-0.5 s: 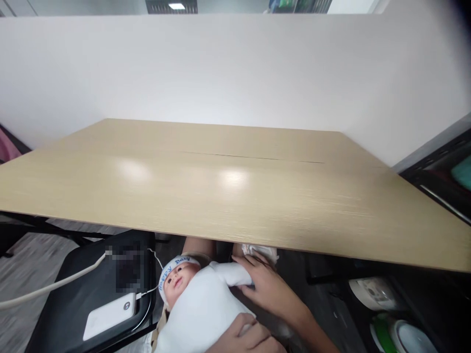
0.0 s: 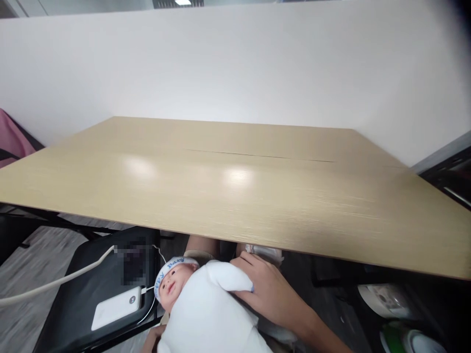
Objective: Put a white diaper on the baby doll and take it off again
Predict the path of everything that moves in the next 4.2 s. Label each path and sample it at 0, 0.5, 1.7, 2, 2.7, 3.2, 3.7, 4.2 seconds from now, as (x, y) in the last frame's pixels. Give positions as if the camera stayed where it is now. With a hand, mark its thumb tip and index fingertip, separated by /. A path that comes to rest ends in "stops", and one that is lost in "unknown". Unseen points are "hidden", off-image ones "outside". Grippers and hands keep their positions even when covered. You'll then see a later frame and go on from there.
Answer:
baby doll in white clothes: (213, 333) (224, 337) (250, 202) (246, 188) (250, 176) (250, 174) (250, 175) (243, 156)
right hand: (236, 283)/(231, 278) (293, 278)/(277, 257) (275, 187)/(282, 185) (270, 175)/(276, 176) (268, 166)/(276, 164) (272, 171)/(277, 168) (277, 170)/(282, 161) (271, 156)/(275, 149)

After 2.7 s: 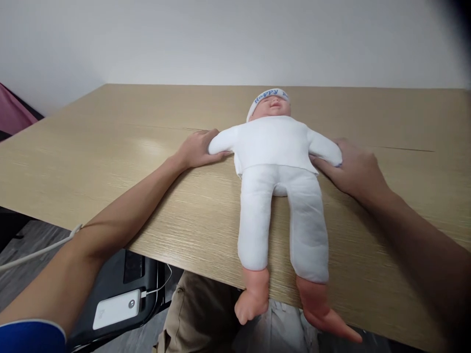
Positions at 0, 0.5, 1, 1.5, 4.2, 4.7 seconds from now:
baby doll in white clothes: (278, 169) (279, 167) (278, 168) (267, 138) (274, 130) (274, 130)
white diaper: (280, 330) (280, 330) (280, 330) (280, 330) (264, 302) (257, 293)
left hand: (230, 155)/(218, 144) (221, 161)/(222, 139) (218, 157)/(215, 138) (221, 130)/(215, 117) outside unknown
right hand: (311, 156)/(323, 152) (317, 166)/(325, 160) (325, 163)/(336, 148) (315, 138)/(324, 127) unknown

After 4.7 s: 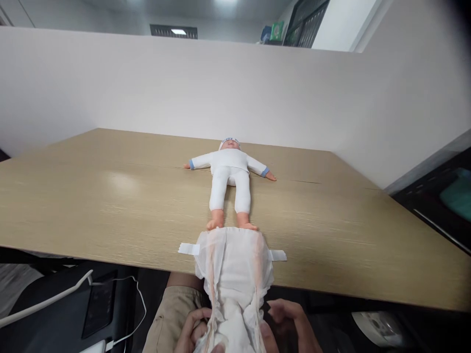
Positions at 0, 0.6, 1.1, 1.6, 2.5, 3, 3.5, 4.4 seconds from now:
baby doll in white clothes: (230, 169) (230, 169) (230, 169) (232, 168) (235, 158) (232, 156) (230, 151) (230, 168)
white diaper: (232, 306) (224, 292) (223, 283) (223, 274) (226, 211) (224, 211) (224, 198) (228, 195)

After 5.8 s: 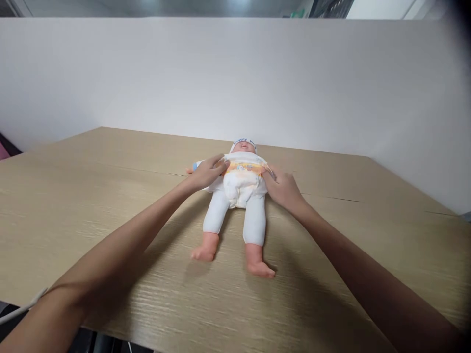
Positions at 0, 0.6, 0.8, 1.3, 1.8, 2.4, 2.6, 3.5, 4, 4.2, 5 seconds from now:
white diaper: (241, 185) (240, 204) (240, 205) (240, 212) (239, 213) (240, 214) (239, 214) (243, 212) (234, 208) stops
right hand: (263, 170)/(260, 176) (259, 182)/(256, 191) (274, 189)/(274, 188) (276, 212)/(279, 212) (275, 211)/(285, 219) (265, 191)/(272, 202) (260, 188)/(266, 198) (268, 213)/(256, 190) (238, 203)/(227, 187) (220, 205)/(211, 201) (225, 191)/(237, 190)

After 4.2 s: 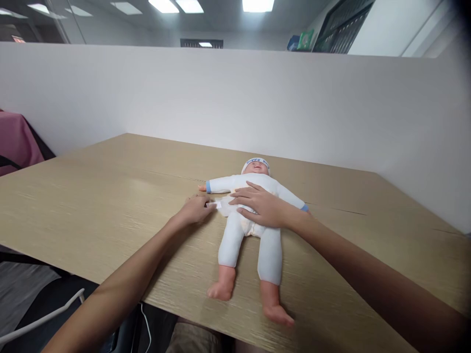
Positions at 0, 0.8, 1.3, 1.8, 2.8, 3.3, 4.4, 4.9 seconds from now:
left hand: (217, 205)/(208, 207) (247, 183)/(241, 194) (240, 190)/(236, 189) (234, 190)/(234, 188) (250, 232)/(241, 231) (246, 231)/(236, 228) (249, 222)/(246, 220) (244, 214)/(235, 220)
right hand: (239, 209)/(230, 205) (242, 197)/(253, 198) (249, 188)/(261, 195) (262, 192)/(263, 192) (259, 240)/(258, 238) (258, 239)/(265, 232) (262, 231)/(264, 233) (266, 229)/(267, 235)

